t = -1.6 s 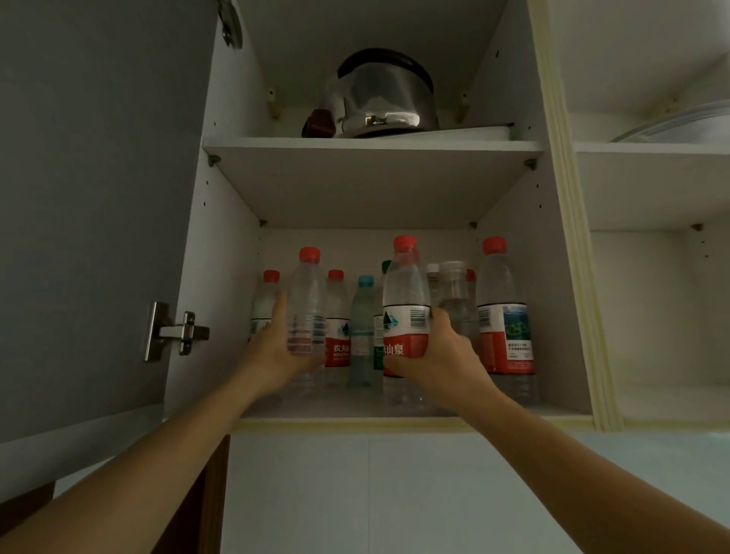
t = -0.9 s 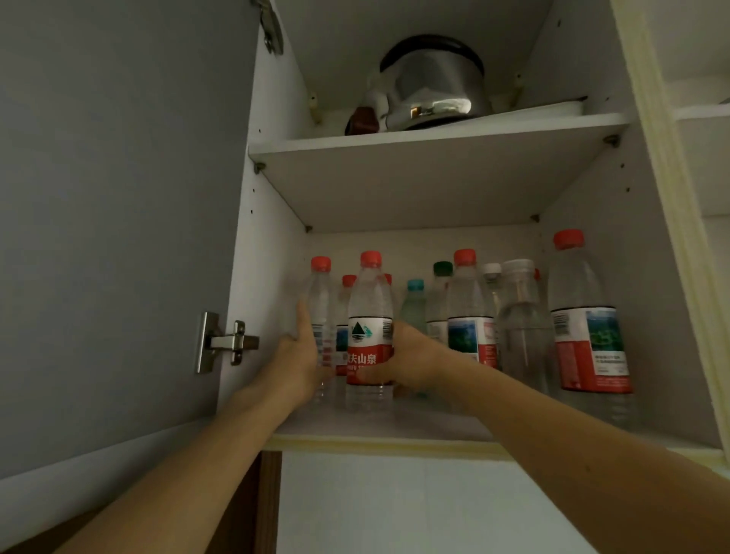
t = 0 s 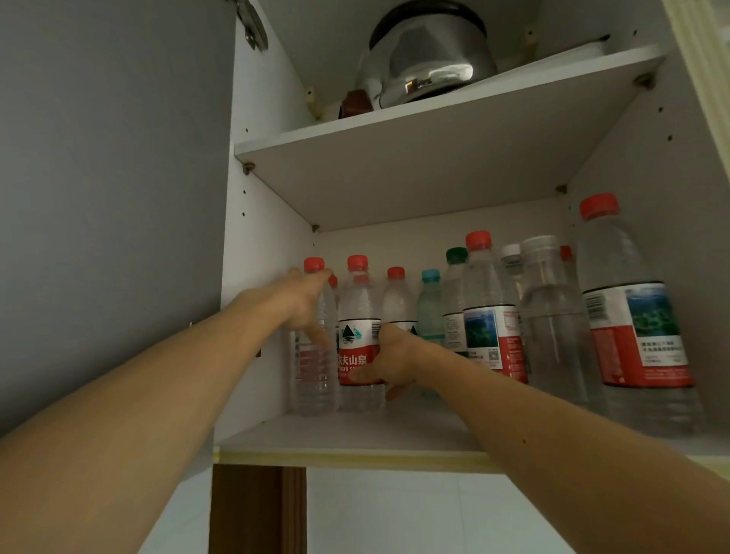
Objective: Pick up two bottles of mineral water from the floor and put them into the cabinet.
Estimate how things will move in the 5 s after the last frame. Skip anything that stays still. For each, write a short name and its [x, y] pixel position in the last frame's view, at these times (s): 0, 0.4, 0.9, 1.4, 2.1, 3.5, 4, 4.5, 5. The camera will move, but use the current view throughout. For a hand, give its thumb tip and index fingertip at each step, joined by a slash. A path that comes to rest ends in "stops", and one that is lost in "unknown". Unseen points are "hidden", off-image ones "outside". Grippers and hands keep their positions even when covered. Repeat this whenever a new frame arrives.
red-capped water bottle with red and white label: [492, 323] [492, 323] [492, 323] [492, 323] [494, 321] [402, 328] [399, 328] [396, 331] [388, 331]
clear unlabeled bottle with wide white cap: [555, 328] [555, 328] [555, 328] [555, 328] [555, 328] [549, 332] [473, 336] [442, 338] [429, 339]
red-capped water bottle with red and white label: [360, 336] [350, 337] [349, 336] [344, 332] stops
left hand: [331, 348]/[329, 268] [319, 348]/[323, 276] [319, 323]/[313, 271] [377, 232]/[363, 234] [521, 338]/[470, 301] [435, 373]/[393, 312] [431, 376]/[385, 314] [418, 381]/[386, 275] [428, 395]/[410, 283]
right hand: [348, 377]/[363, 351] [339, 376]/[354, 351] [334, 380]/[353, 351] [436, 335]/[426, 317] [585, 352]/[655, 257] [526, 357]/[548, 257] [455, 371]/[476, 294] [428, 373]/[446, 300] [431, 341]/[442, 310]

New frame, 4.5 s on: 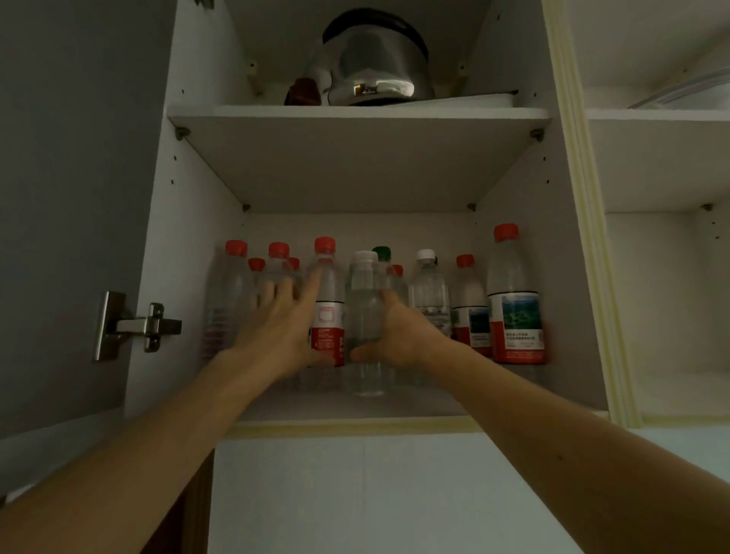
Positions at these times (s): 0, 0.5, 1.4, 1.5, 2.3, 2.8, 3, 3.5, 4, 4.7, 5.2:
green-capped water bottle with green and white label: [387, 299] [387, 299] [382, 316] [387, 315] [395, 317] stops
slim clear bottle with small white cap: [429, 308] [429, 308] [429, 308] [429, 308] [429, 308] [444, 315] [441, 314] [437, 309] [435, 313] stops
left hand: [340, 363]/[320, 263] [348, 376]/[341, 273] [356, 386]/[368, 300] [357, 385]/[369, 299] [348, 375]/[360, 293] [333, 375]/[339, 283] [330, 375]/[338, 287] [370, 329]/[365, 263] [422, 296]/[406, 238] [419, 293]/[402, 243] [442, 311]/[434, 255]
right hand: [350, 356]/[371, 291] [355, 327]/[367, 300] [367, 271]/[396, 265] [373, 268]/[402, 265] [389, 251]/[410, 240] [426, 313]/[449, 253] [431, 312]/[455, 256] [419, 325]/[446, 270] [424, 341]/[452, 269] [427, 329]/[435, 289] [517, 362]/[467, 288]

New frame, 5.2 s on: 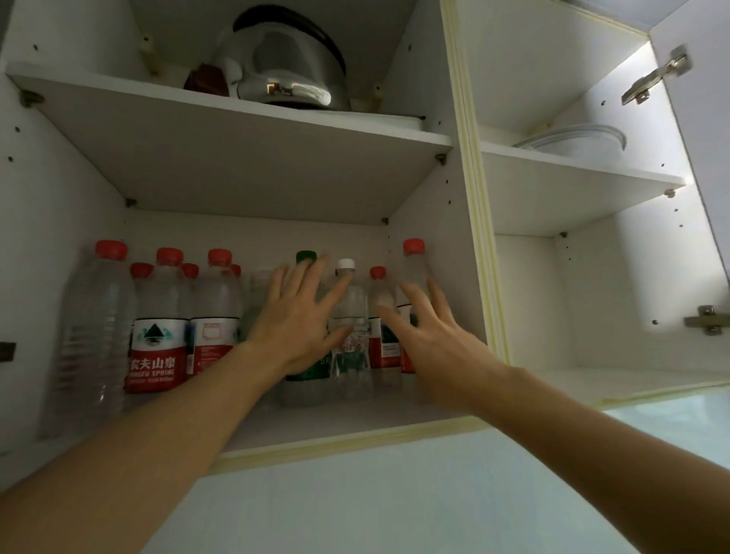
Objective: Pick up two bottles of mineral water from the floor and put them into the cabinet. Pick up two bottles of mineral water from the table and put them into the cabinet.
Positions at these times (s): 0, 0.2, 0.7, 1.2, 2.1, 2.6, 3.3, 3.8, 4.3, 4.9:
red-capped water bottle with red and white label: [419, 318] [416, 320] [396, 323] [386, 324] [384, 324] [388, 323] [403, 323] stops
left hand: [354, 322]/[348, 266] [360, 349]/[359, 282] [357, 363]/[358, 284] [359, 361]/[359, 283] [353, 361]/[355, 284] [355, 353]/[352, 288] [531, 490]/[524, 503] outside outside outside
right hand: [422, 370]/[378, 299] [432, 378]/[394, 297] [407, 370]/[378, 296] [377, 359]/[382, 288] [375, 352]/[396, 320] [367, 352]/[398, 318] outside/[561, 536] outside outside outside

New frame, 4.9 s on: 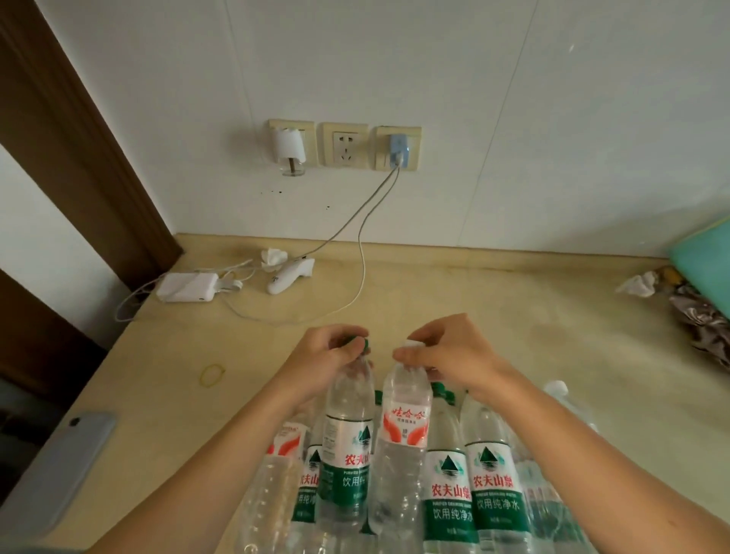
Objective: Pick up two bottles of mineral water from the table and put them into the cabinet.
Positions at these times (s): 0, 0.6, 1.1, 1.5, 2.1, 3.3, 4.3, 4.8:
green-capped water bottle with green and white label: [347, 440] [368, 321] [361, 321] [358, 322] [405, 212] hidden hidden hidden
white-capped water bottle with red-patterned label: [403, 443] [419, 327] [414, 323] [411, 327] [491, 236] hidden hidden hidden
left hand: [359, 342]/[367, 334] [371, 294]/[375, 270] [373, 332]/[353, 289] [378, 345]/[355, 318] [427, 259]/[401, 199] unknown
right hand: [389, 356]/[405, 346] [410, 303]/[419, 283] [399, 342]/[416, 297] [394, 358]/[408, 323] [448, 268]/[478, 237] unknown

